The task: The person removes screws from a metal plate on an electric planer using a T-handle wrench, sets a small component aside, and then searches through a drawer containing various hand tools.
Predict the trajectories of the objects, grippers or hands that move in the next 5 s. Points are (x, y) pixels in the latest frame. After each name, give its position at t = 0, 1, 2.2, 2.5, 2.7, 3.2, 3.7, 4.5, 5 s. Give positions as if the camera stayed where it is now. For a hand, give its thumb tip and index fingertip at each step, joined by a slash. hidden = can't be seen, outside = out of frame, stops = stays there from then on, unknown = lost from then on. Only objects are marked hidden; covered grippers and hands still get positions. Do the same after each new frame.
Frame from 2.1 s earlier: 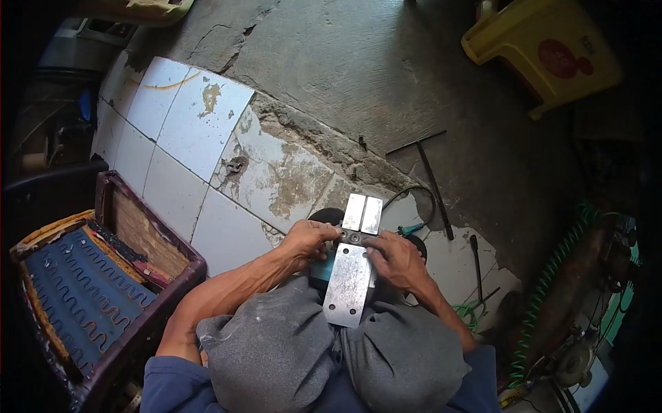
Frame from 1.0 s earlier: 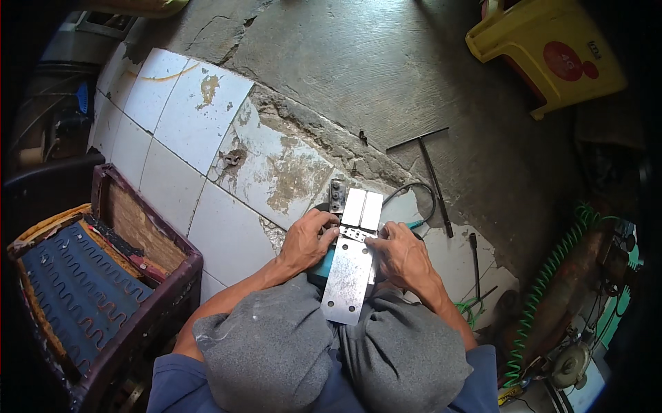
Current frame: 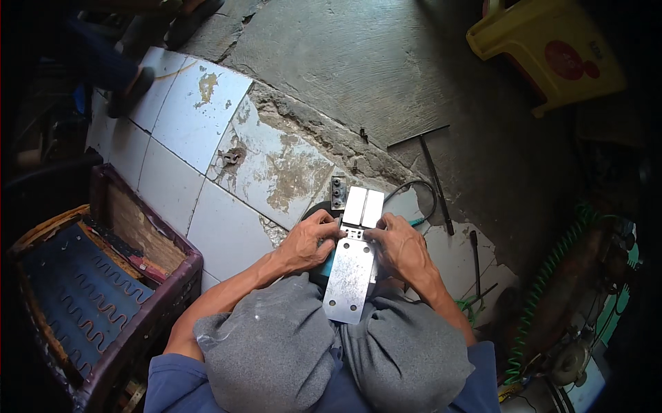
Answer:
slotted silver planer blade: (355, 233) (356, 232) (352, 232) (352, 231) (352, 231) (354, 200) (363, 194) (362, 189) (362, 189)
left hand: (332, 237)/(341, 233) (341, 228)/(339, 223) (341, 230)/(336, 220) (340, 229)/(336, 220) (340, 229)/(336, 220) (331, 198)/(333, 200) (341, 190)/(343, 192) (338, 179)/(343, 184) (342, 190)/(343, 177)
right hand: (376, 240)/(371, 236) (380, 231)/(379, 230) (373, 229)/(371, 223) (370, 232)/(372, 224) (369, 230)/(371, 229) (376, 194)/(373, 193) (377, 195)/(374, 197) (376, 196)/(374, 188) (384, 198)/(377, 181)

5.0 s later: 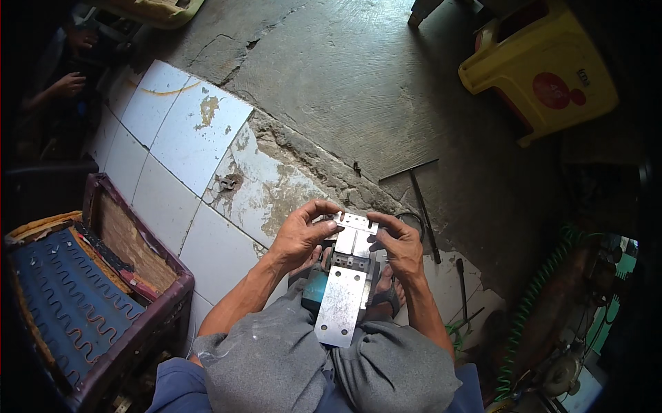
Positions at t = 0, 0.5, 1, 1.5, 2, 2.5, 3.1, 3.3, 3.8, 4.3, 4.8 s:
dark three-hole clamp plate: (332, 220) (332, 220) (332, 220) (332, 220) (332, 203) (319, 135) stops
slotted silver planer blade: (355, 221) (354, 219) (356, 218) (355, 213) (397, 135) stops
left hand: (337, 222)/(337, 210) (333, 211)/(336, 208) (335, 215)/(336, 213) (316, 238)/(335, 217) (325, 197)/(327, 192) (342, 224)/(336, 196) (343, 257)/(348, 222) stops
right hand: (375, 229)/(369, 213) (372, 225)/(368, 223) (372, 224)/(367, 226) (370, 218)/(363, 216) (380, 224)/(372, 222) (391, 228)/(387, 222) (379, 229)/(385, 208) (377, 232)/(384, 212) (373, 264)/(382, 246) (381, 248)/(383, 268) (415, 198)/(424, 193)

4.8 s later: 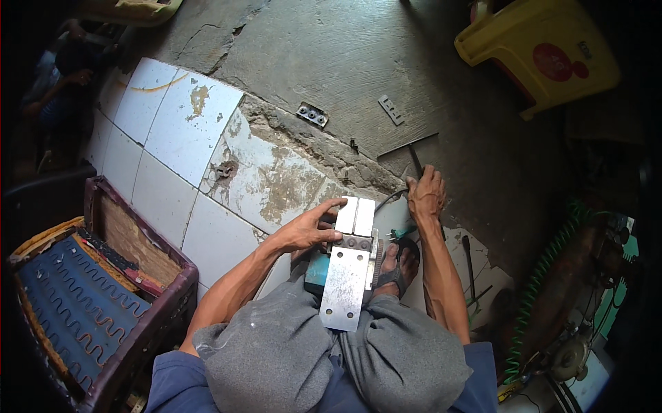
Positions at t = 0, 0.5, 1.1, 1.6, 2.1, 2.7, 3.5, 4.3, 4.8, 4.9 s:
black T-handle wrench: (424, 184) (473, 200) (429, 229) (398, 226) (393, 185) (391, 165) hidden (441, 178) (416, 179) (412, 195)
left hand: (341, 234)/(345, 199) (341, 233)/(345, 199) (340, 234)/(345, 200) (341, 233)/(345, 200) (308, 102)/(360, 129) (322, 76)/(321, 134) (456, 178)/(424, 197) (377, 101)/(393, 76) (439, 94)/(420, 118) (445, 112)/(423, 123)
right hand: (417, 174)/(425, 169) (520, 191)/(515, 155) (500, 196)/(463, 200) (457, 186)/(415, 187) (412, 131)/(386, 132) (400, 97)/(408, 134) (402, 93)/(403, 109) (440, 124)/(426, 121) (431, 146)/(451, 130) (433, 139)/(447, 135)

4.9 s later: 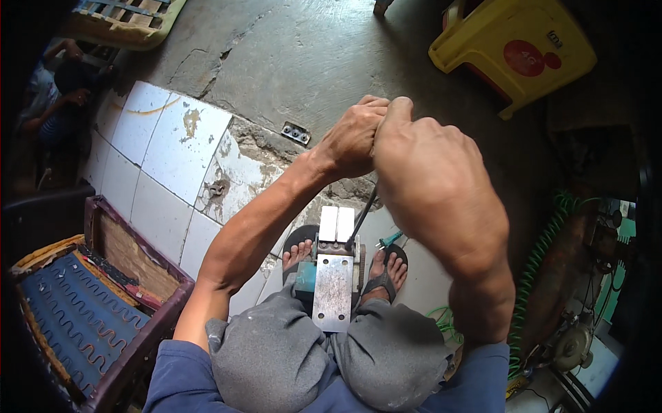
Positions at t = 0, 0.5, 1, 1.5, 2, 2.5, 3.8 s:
black T-handle wrench: (371, 199) (355, 215) (369, 177) (377, 182) (382, 171) (374, 185) (363, 176)
left hand: (404, 122)/(388, 134) (373, 98)/(363, 135) (379, 115)/(352, 141) (405, 150)/(358, 151) (373, 196)/(367, 181) (372, 208)/(367, 204) (365, 228)/(362, 212)
right hand: (388, 149)/(401, 143) (376, 163)/(381, 158) (395, 146)/(398, 149) (392, 145)/(405, 155) (365, 107)/(343, 113) (356, 148)/(357, 120) (339, 184)/(339, 168)

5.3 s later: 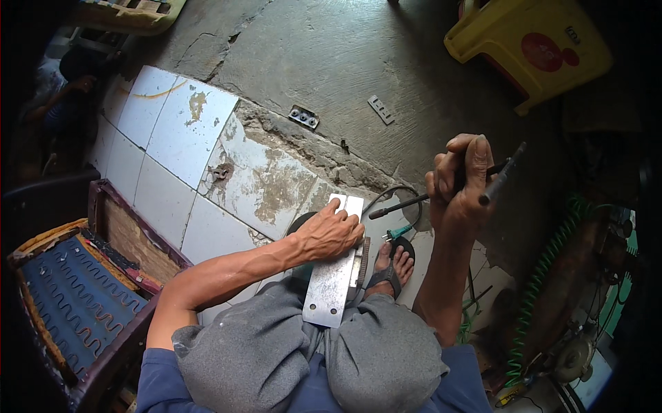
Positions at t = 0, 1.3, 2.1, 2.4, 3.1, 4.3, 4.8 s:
black T-handle wrench: (440, 192) (386, 199) (336, 195) (343, 190) (363, 172) (360, 131) (351, 175)
left hand: (358, 235)/(351, 227) (341, 147)/(328, 153) (370, 137)/(342, 142) (387, 127)/(356, 147) (375, 128)/(353, 118) (371, 182)/(353, 154) (344, 203)/(345, 185)
right hand: (487, 139)/(452, 144) (411, 139)/(382, 151) (324, 136)/(310, 153) (318, 149)/(317, 153) (330, 157)/(327, 158) (326, 84)/(348, 107) (323, 59)/(327, 101)

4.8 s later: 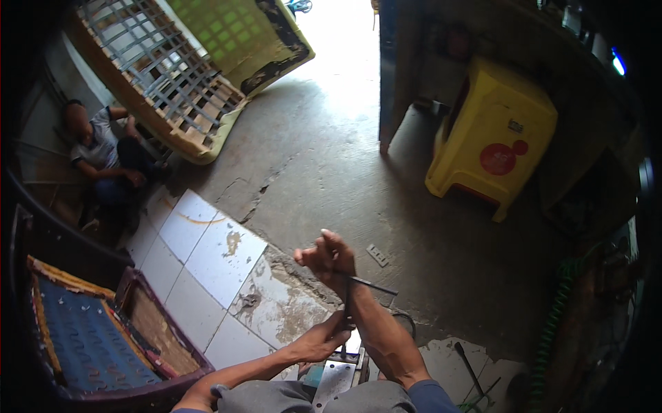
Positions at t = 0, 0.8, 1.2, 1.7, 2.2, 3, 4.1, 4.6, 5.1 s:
black T-handle wrench: (348, 307) (348, 304) (339, 299) (334, 299) (345, 299) (354, 303) (372, 305) (381, 304) (379, 307)
left hand: (345, 327)/(346, 315) (352, 326)/(355, 325) (347, 321)/(343, 318) (345, 321)/(338, 323) (351, 338)/(342, 335) (346, 343)/(349, 331) (344, 355)/(344, 350) (342, 363)/(345, 359) (340, 353)/(341, 351)
right hand: (326, 230)/(329, 258) (353, 262)/(342, 285) (346, 259)/(334, 269) (326, 276)/(317, 288) (318, 290)/(321, 293) (342, 277)/(332, 296) (375, 265)/(360, 281) (390, 263)/(372, 276) (389, 265)/(371, 278)

